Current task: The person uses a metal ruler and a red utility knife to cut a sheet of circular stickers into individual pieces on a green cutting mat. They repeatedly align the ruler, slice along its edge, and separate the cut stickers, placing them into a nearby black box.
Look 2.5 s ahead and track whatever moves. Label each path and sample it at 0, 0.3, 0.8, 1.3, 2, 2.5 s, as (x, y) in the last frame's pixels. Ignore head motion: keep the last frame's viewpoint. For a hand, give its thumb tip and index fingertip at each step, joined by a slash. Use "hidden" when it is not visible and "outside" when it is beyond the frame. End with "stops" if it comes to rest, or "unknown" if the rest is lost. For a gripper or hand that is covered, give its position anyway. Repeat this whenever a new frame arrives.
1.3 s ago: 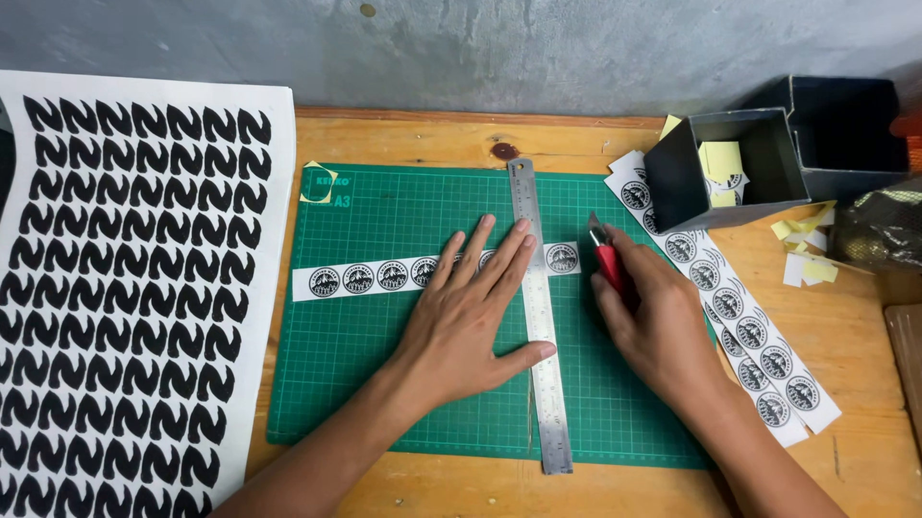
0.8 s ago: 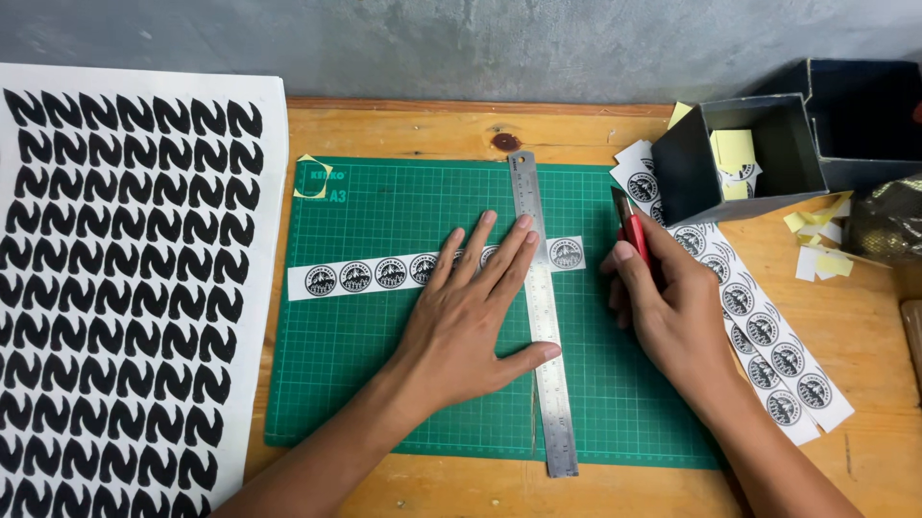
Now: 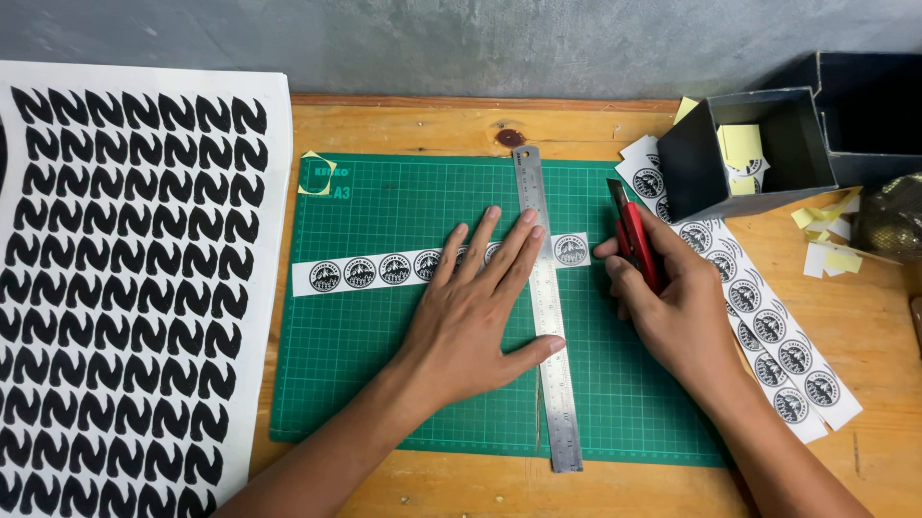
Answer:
red utility knife: (634, 237) (635, 238) (642, 235) (575, 274) (571, 271) (565, 272)
left hand: (563, 340)/(543, 229) (564, 338)/(543, 229) (563, 340)/(544, 252) (562, 341)/(542, 248) (564, 339)/(545, 250) (552, 335)/(551, 263)
right hand: (615, 260)/(617, 205) (615, 260)/(615, 205) (625, 254)/(648, 186) (579, 309)/(579, 244) (571, 314)/(574, 240) (562, 308)/(562, 240)

